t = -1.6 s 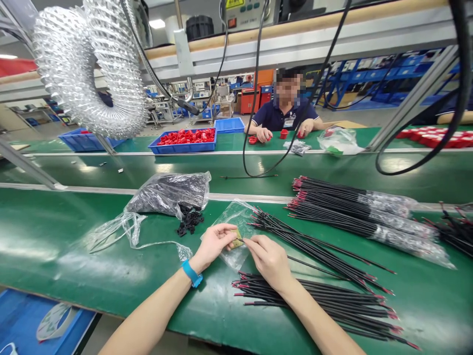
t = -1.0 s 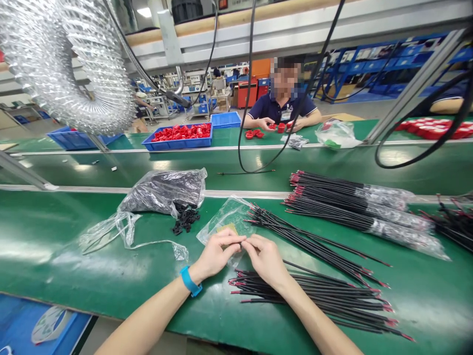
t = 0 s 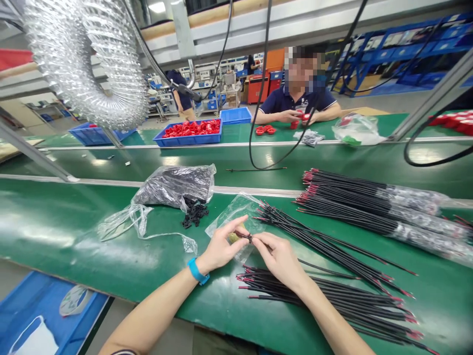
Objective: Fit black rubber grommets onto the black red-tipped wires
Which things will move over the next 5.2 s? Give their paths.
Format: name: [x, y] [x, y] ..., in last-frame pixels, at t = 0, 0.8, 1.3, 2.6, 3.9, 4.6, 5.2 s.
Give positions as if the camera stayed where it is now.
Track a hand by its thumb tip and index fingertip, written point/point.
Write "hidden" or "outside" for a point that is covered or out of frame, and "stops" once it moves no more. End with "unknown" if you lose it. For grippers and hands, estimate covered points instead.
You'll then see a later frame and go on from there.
black red-tipped wire: [305, 262] [326, 265] [333, 246] hidden hidden hidden hidden
black rubber grommet: [250, 238] [260, 232] [268, 214] hidden hidden hidden hidden
black rubber grommet: hidden hidden hidden hidden [236, 222] [237, 226] [242, 231]
left hand: [248, 240]/[248, 217] [209, 210]/[208, 209] [208, 213]/[208, 210] [209, 208]/[213, 205] [234, 224]/[240, 217] [236, 226]/[242, 221] [243, 233]/[246, 227]
right hand: [255, 240]/[251, 245] [269, 239]/[263, 233] [276, 214]/[273, 213] [260, 232]/[253, 230] [263, 236]/[259, 238] [265, 235]/[261, 236] [262, 242]/[256, 236]

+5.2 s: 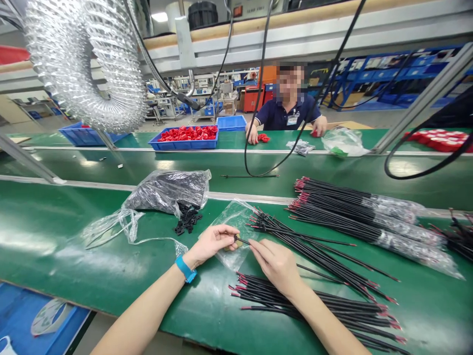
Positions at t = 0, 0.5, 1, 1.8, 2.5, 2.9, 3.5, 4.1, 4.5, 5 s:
black red-tipped wire: [305, 267] [307, 277] [302, 274] [296, 273] [313, 249] hidden hidden hidden hidden hidden
black rubber grommet: [236, 238] [244, 250] [246, 245] [244, 251] [263, 227] hidden hidden hidden hidden hidden
black red-tipped wire: hidden hidden hidden hidden hidden hidden [308, 276] [298, 262] [300, 270] [301, 270]
left hand: [236, 240]/[239, 234] [242, 250]/[251, 248] [242, 249]/[242, 224] [247, 256]/[250, 250] [184, 247]/[183, 249] [170, 218]/[170, 220] [201, 216]/[199, 218] [206, 221]/[207, 219] [231, 229]/[234, 225] [232, 233]/[238, 229]
right hand: [255, 249]/[249, 243] [254, 251]/[253, 263] [252, 249]/[246, 253] [248, 251]/[245, 261] [266, 235]/[268, 227] [262, 285]/[267, 285] [256, 244]/[248, 241] [249, 247]/[244, 247] [251, 246]/[246, 243] [253, 244]/[248, 244]

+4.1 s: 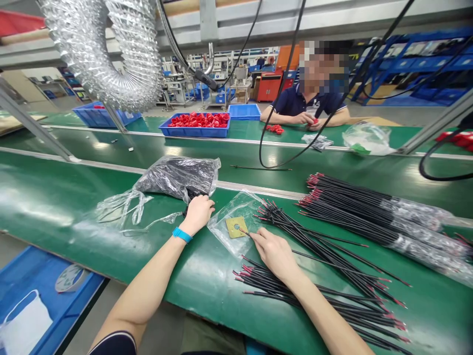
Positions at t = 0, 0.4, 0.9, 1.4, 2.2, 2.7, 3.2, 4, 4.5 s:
black red-tipped wire: [307, 256] [310, 264] [310, 264] [312, 263] [312, 267] [313, 271] [310, 267] stops
black rubber grommet: hidden [240, 217] [242, 223] [244, 224] [254, 236] [256, 234] [253, 231] [254, 234] [255, 235]
left hand: [215, 208]/[215, 207] [240, 217]/[243, 214] [242, 222]/[247, 219] [243, 224]/[247, 221] [250, 236]/[260, 233] [251, 235]/[260, 231] [251, 232]/[254, 220] [251, 236]/[254, 218] [252, 238]/[255, 217]
right hand: [256, 237]/[251, 237] [259, 236]/[254, 233] [261, 234]/[256, 233] [262, 234]/[257, 234] [261, 237]/[257, 247] [261, 235]/[256, 246] [259, 235]/[254, 234] [260, 237]/[253, 238] [260, 237]/[255, 245]

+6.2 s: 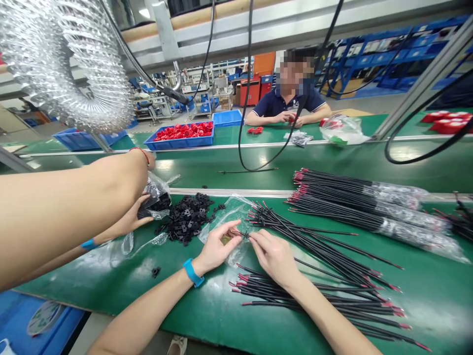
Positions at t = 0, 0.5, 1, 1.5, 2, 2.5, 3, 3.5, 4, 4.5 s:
black red-tipped wire: [303, 262] [315, 255] [311, 239] hidden hidden hidden hidden hidden hidden hidden
black rubber grommet: [246, 235] [258, 224] [265, 216] hidden hidden hidden hidden hidden hidden hidden
black red-tipped wire: hidden hidden hidden hidden hidden hidden hidden [299, 274] [299, 263] [293, 254]
black rubber grommet: hidden hidden hidden hidden hidden hidden hidden hidden [191, 237] [221, 211]
left hand: [241, 238]/[241, 222] [237, 233]/[236, 217] [182, 195]/[184, 193] [169, 195]/[168, 192] [180, 191]/[183, 192] [213, 183]/[211, 183] [206, 192]/[207, 192] [164, 258]/[162, 252] [187, 244]/[192, 238] [224, 208]/[223, 207]
right hand: [253, 239]/[249, 238] [263, 230]/[261, 226] [271, 222]/[271, 213] [271, 223]/[269, 215] [267, 227]/[263, 219] [248, 253]/[257, 259] [243, 275]/[254, 277] [246, 257]/[251, 264] [251, 241]/[242, 235] [252, 241]/[245, 242]

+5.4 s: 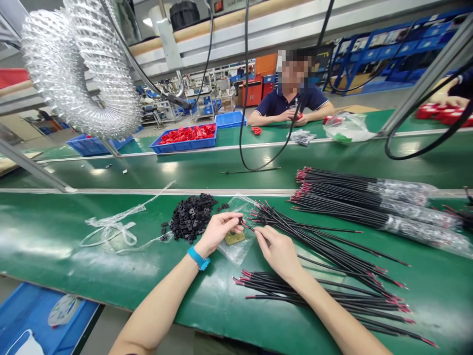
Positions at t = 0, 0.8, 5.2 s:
black rubber grommet: [241, 220] [254, 235] [247, 237]
left hand: [240, 219]/[243, 215] [252, 236]/[257, 232] unknown

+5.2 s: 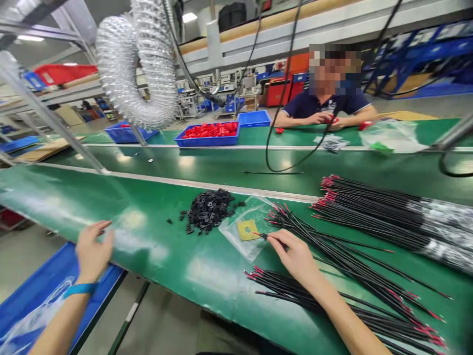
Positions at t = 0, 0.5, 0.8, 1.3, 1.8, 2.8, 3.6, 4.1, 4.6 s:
black red-tipped wire: [325, 262] [343, 273] [340, 274] [335, 273] [352, 262] hidden hidden hidden hidden
black rubber grommet: [265, 236] [279, 231] [276, 233] [275, 233] [294, 219] hidden hidden hidden hidden
black rubber grommet: hidden hidden hidden hidden hidden hidden [243, 204] [246, 207] [257, 218]
right hand: [270, 237]/[266, 239] [282, 236]/[276, 237] [281, 235]/[275, 239] [280, 236]/[276, 239] [302, 225]/[295, 219] [277, 269]/[281, 271] [266, 237]/[261, 236] [270, 235]/[264, 232] [275, 233]/[269, 229]

